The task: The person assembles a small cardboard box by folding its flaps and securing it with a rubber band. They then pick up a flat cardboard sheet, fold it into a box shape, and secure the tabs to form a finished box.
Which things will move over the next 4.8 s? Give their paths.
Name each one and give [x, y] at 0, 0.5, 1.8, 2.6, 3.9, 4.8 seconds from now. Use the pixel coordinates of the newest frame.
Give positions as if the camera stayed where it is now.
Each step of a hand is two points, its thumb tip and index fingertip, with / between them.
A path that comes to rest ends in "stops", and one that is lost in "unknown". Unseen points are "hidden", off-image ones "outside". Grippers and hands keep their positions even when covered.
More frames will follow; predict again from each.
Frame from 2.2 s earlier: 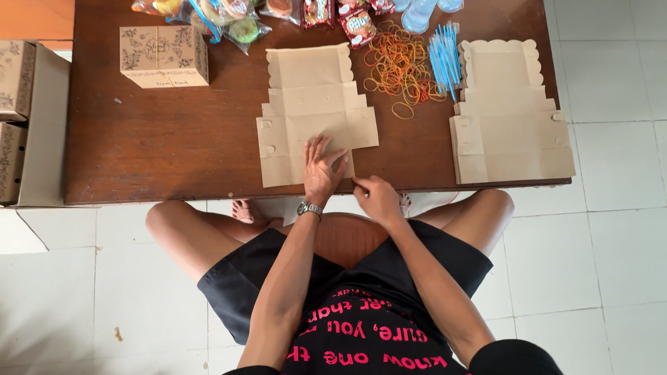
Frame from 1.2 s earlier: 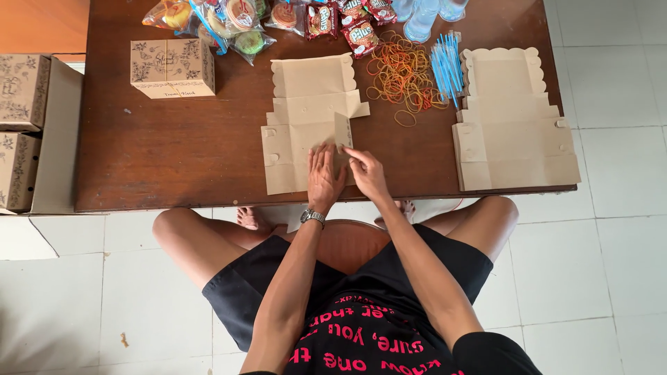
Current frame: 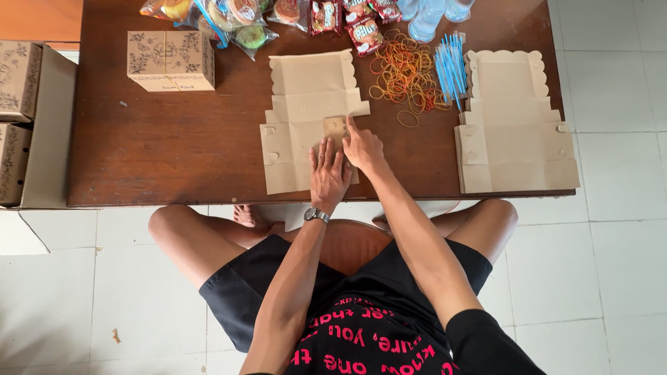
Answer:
left hand: [347, 164]/[343, 148] [347, 162]/[342, 146] [329, 167]/[326, 152] [308, 188]/[295, 166] [303, 184]/[294, 164] [279, 168]/[266, 151]
right hand: [347, 138]/[348, 118] [353, 158]/[352, 139] [342, 144]/[343, 127] [343, 144]/[342, 128] [317, 152]/[340, 137] [318, 154]/[338, 141]

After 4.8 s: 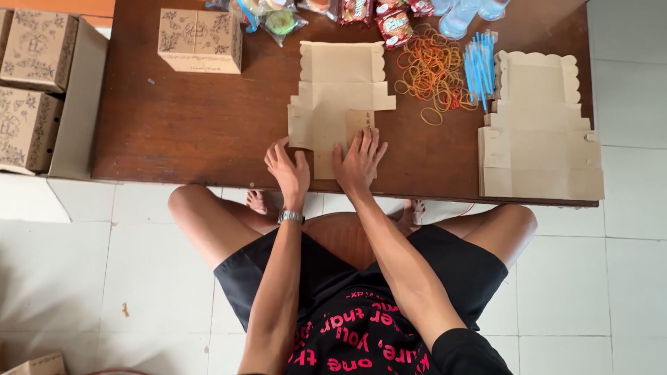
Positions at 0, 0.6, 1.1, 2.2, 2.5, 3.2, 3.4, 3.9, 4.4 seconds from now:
left hand: [298, 156]/[288, 138] [330, 163]/[328, 146] [321, 154]/[318, 137] [322, 166]/[316, 151] [319, 150]/[302, 129] [325, 138]/[322, 109] [324, 137]/[323, 109] [321, 121]/[318, 101] [317, 108]/[315, 89]
right hand: [338, 145]/[359, 133] [337, 146]/[339, 125] [332, 147]/[337, 131] [333, 148]/[339, 129] [333, 146]/[338, 129] [334, 144]/[339, 136] [330, 130]/[327, 110] [326, 128]/[325, 108] [324, 129]/[326, 109]

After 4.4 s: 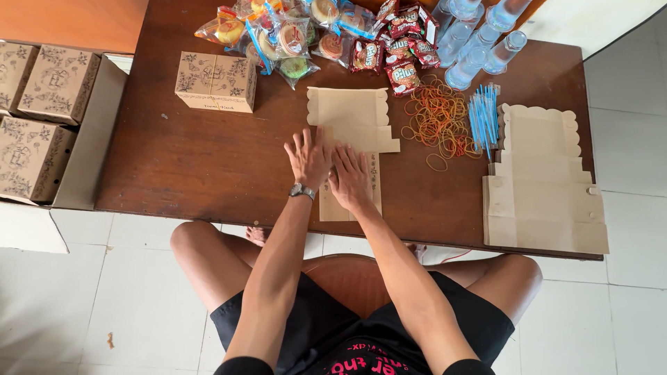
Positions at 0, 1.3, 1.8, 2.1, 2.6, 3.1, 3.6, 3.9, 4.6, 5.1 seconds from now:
left hand: [324, 148]/[322, 129] [339, 147]/[335, 131] [366, 164]/[360, 143] [364, 164]/[363, 144] [364, 164]/[358, 138] [364, 164]/[365, 145] [364, 164]/[364, 146] [364, 164]/[364, 146] [365, 166]/[366, 147] [319, 139]/[309, 124]
right hand: [330, 169]/[332, 150] [336, 171]/[334, 151] [378, 157]/[380, 142] [399, 151]/[411, 139] [376, 155]/[373, 146] [367, 160]/[374, 148] [365, 141]/[376, 131] [366, 146]/[376, 137] [373, 162]/[376, 154] [360, 151]/[364, 134]

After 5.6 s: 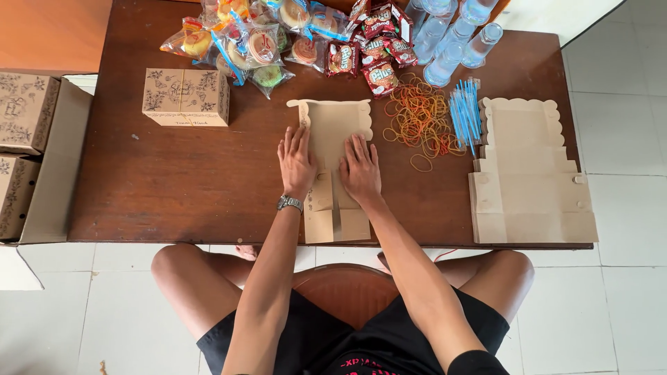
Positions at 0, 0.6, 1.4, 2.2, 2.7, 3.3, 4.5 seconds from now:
left hand: [308, 153]/[309, 131] [305, 135]/[303, 121] [305, 138]/[301, 120] [315, 153]/[305, 130] [331, 155]/[318, 133] [335, 155]/[319, 133] [337, 158]/[320, 133]
right hand: [341, 158]/[346, 140] [341, 156]/[345, 140] [341, 157]/[347, 138] [342, 159]/[347, 141] [373, 146]/[380, 131] [363, 139]/[356, 130] [354, 123]/[358, 108]

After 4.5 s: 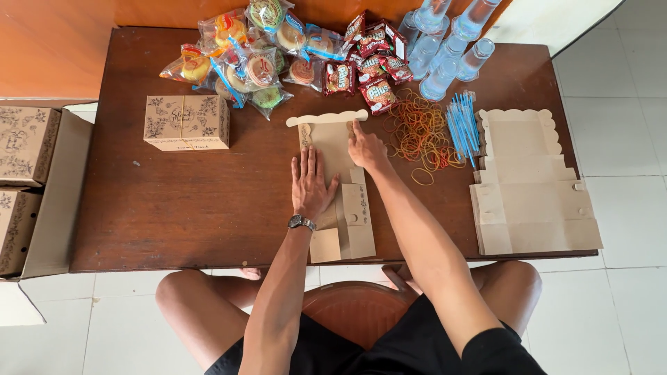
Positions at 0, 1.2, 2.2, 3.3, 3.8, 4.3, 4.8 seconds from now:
left hand: [338, 175]/[320, 151] [328, 161]/[326, 155] [310, 150]/[303, 121] stops
right hand: [353, 139]/[356, 123] [361, 166]/[360, 159] [360, 167]/[359, 158] [361, 142]/[372, 122] [356, 133]/[356, 121] [360, 129]/[358, 115] [360, 129]/[358, 118]

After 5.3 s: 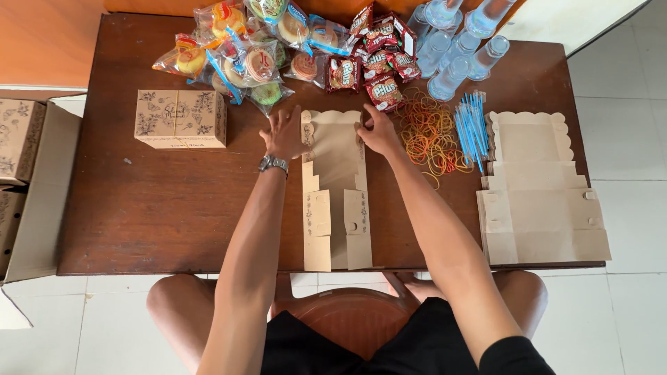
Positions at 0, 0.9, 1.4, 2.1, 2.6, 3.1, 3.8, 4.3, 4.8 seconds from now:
brown cardboard box blank: [336, 189] [331, 186] [329, 189] [329, 188] [324, 185] [322, 185] [321, 193] [318, 198] [326, 201]
left hand: [309, 150]/[297, 108] [306, 126]/[299, 119] [290, 132]/[296, 111] [313, 141]/[307, 134] [326, 148]/[322, 124] [290, 143]/[275, 124] [309, 218]/[286, 198] [321, 228]/[294, 226] [293, 234]/[285, 229]
right hand: [361, 131]/[364, 107] [352, 125]/[363, 111] [369, 125]/[358, 113] [350, 137]/[348, 132] [338, 146]/[336, 125] [341, 147]/[339, 126] [360, 186]/[383, 166] [323, 236]/[351, 212] [349, 224]/[352, 218]

